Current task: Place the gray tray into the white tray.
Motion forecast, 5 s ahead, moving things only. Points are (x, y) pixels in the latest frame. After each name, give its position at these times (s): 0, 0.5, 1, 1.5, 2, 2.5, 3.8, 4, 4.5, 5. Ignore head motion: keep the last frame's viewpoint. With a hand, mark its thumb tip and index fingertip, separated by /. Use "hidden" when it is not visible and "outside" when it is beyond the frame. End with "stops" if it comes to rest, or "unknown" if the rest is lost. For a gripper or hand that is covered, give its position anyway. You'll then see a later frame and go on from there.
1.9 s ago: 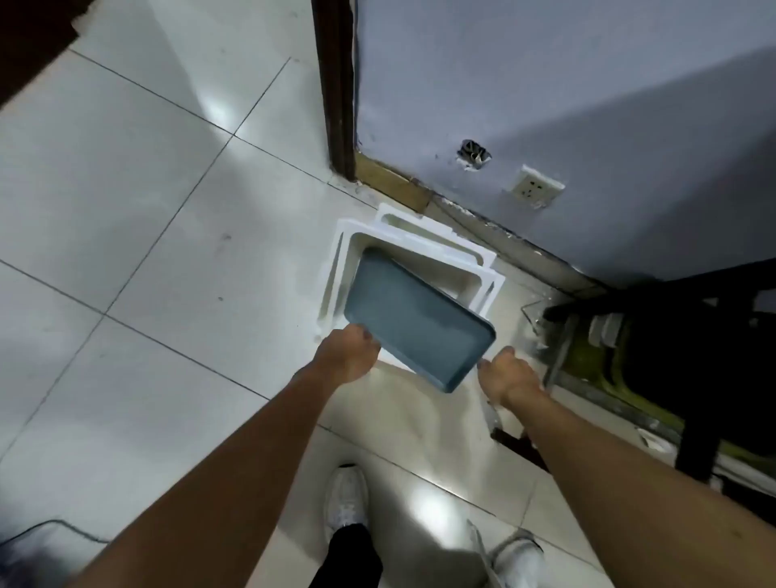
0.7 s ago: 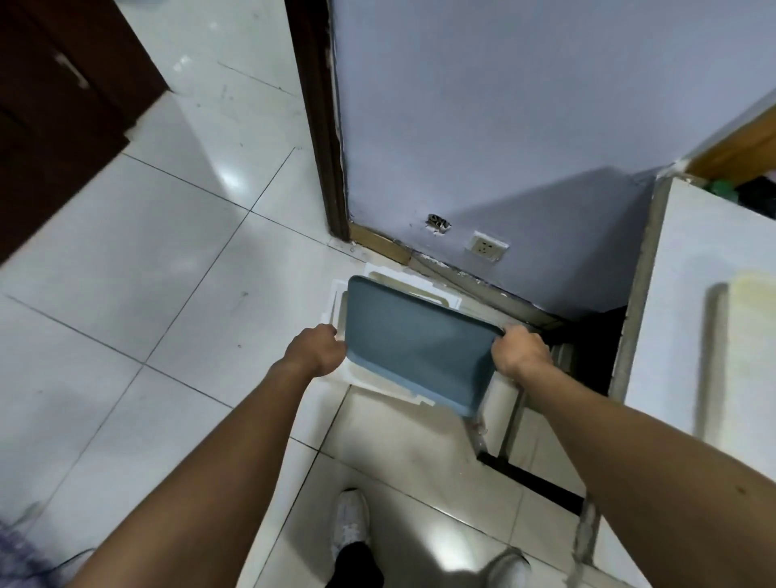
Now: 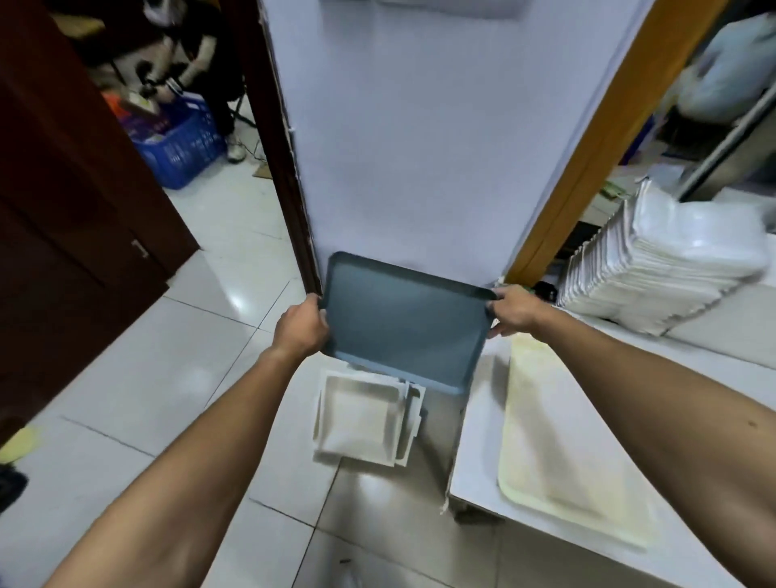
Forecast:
gray-blue flat tray: (406, 321) (534, 298) (624, 275) (619, 315) (628, 285) (594, 326) (575, 445) (569, 443) (564, 436) (564, 434)
left hand: (320, 308)/(317, 304) (428, 275)/(430, 286) (526, 287)/(528, 293) (539, 313)/(542, 329) (650, 376)/(656, 363) (570, 348)/(585, 340) (584, 532)/(560, 471) (579, 532)/(545, 453) (546, 509)/(525, 435) (546, 505)/(520, 432)
right hand: (495, 308)/(480, 311) (730, 275)/(719, 303) outside outside outside outside (687, 519)/(667, 515) (664, 522)/(665, 506) (659, 545)/(657, 494) (625, 522)/(655, 482)

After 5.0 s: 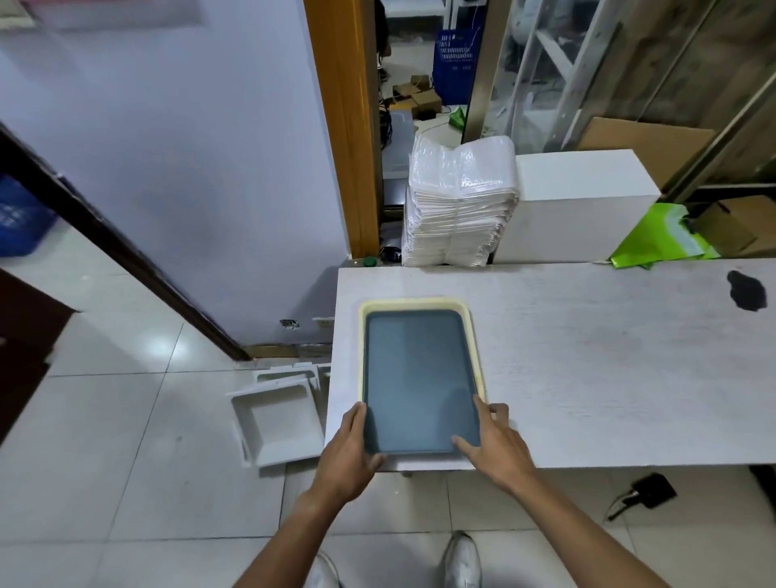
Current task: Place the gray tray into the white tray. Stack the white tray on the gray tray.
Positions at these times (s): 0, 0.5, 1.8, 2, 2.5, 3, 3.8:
left hand: (389, 450)/(360, 397) (386, 454)/(363, 403) (377, 446)/(360, 406) (337, 433)/(322, 407) (219, 481)/(215, 466) (199, 466)/(198, 461) (232, 432)/(225, 429)
right hand: (454, 438)/(477, 394) (449, 452)/(475, 408) (445, 438)/(473, 405) (423, 414)/(438, 392) (306, 435)/(310, 417) (275, 431)/(285, 413) (306, 408)/(322, 402)

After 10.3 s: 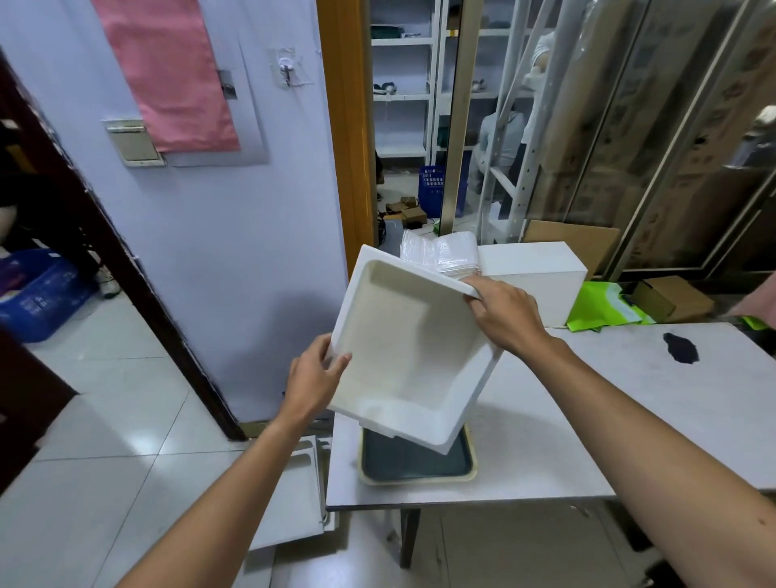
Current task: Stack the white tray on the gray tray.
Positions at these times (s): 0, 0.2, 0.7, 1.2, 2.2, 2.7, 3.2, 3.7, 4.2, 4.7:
deep white plastic tray: (412, 348) (409, 354) (384, 342) (395, 371) (412, 437) (414, 417) (411, 406) (411, 404) (410, 398) (411, 396)
left hand: (349, 353)/(340, 339) (339, 357)/(338, 358) (317, 365)/(323, 370) (331, 395)/(331, 396) (353, 485)/(359, 477) (357, 451)/(360, 443) (386, 457)/(373, 445) (380, 450)/(374, 445) (384, 440)/(370, 442) (364, 422)/(355, 430)
right hand: (474, 292)/(462, 288) (465, 297)/(451, 290) (452, 336)/(488, 287) (472, 406)/(473, 409) (484, 459)/(483, 464) (481, 437)/(483, 436) (474, 427)/(477, 428) (477, 412)/(475, 420) (474, 403)/(478, 419) (475, 415)/(477, 396)

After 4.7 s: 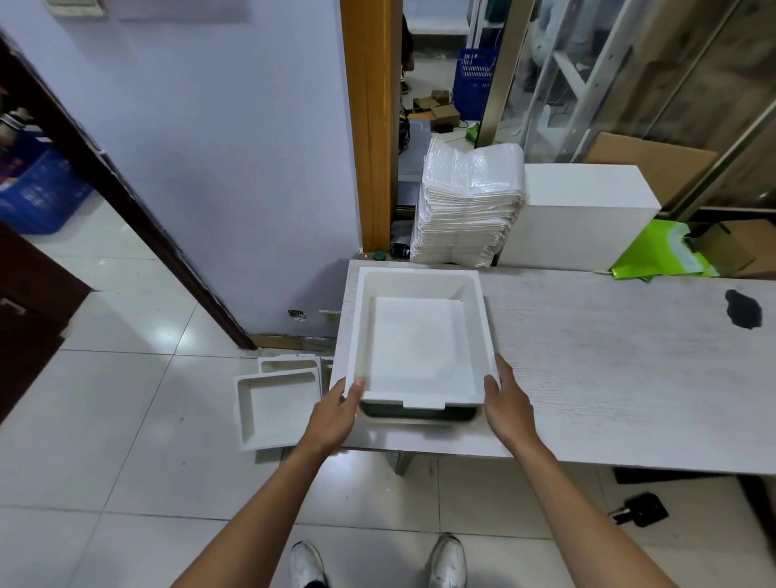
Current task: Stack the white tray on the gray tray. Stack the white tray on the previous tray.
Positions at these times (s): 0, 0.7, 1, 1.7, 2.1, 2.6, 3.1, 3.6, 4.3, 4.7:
deep white plastic tray: (279, 409) (279, 409) (279, 409) (279, 409) (279, 409) (280, 402) (285, 399) (277, 398) (248, 341) (235, 307)
left hand: (363, 375)/(354, 375) (296, 360)/(294, 356) (214, 369)/(231, 369) (181, 410)/(190, 411) (220, 423)/(222, 427) (231, 441)/(226, 439) (242, 436)/(240, 435) (226, 426)/(222, 421) (176, 369)/(172, 367) (140, 339)/(135, 333)
right hand: (491, 377)/(496, 353) (438, 336)/(446, 315) (348, 335)/(351, 311) (263, 381)/(273, 367) (294, 384)/(306, 370) (311, 394)/(322, 396) (317, 393)/(324, 407) (315, 385)/(322, 400) (300, 335)/(309, 338) (298, 291)/(316, 290)

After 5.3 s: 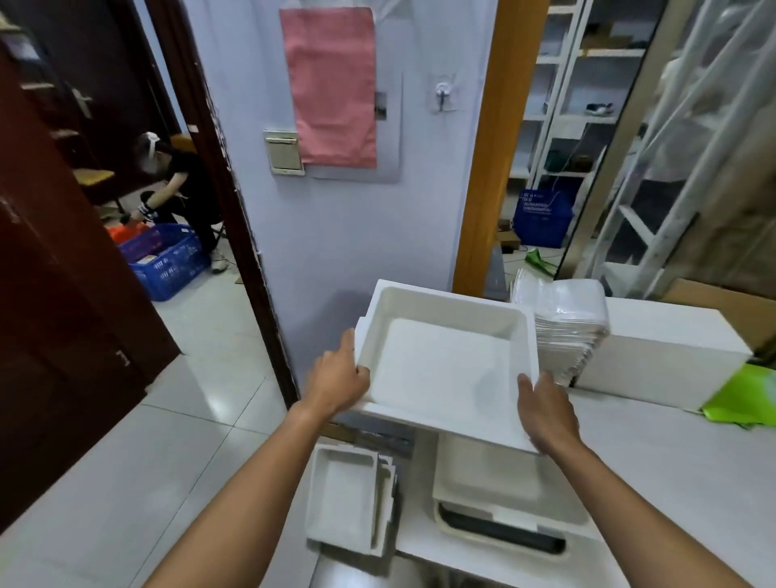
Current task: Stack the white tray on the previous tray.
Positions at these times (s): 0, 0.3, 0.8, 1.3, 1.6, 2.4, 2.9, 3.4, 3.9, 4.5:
deep white plastic tray: (445, 363) (501, 370) (547, 380) (552, 383) (540, 398) (534, 415) (527, 406) (522, 438) (521, 451) (516, 441)
left hand: (358, 366)/(355, 334) (418, 365)/(408, 338) (461, 381)/(441, 365) (472, 389)/(449, 363) (449, 378)/(421, 334) (453, 390)/(444, 410) (454, 413)/(448, 415) (447, 448)/(453, 439) (452, 467)/(448, 448) (450, 450)/(452, 437)
right hand: (526, 374)/(534, 380) (594, 391)/(601, 396) (655, 395)/(662, 400) (664, 397)/(670, 392) (656, 374)/(661, 359) (626, 359)/(649, 326) (624, 426)/(636, 410) (615, 473)/(613, 438) (614, 483)/(610, 455) (605, 469)/(601, 444)

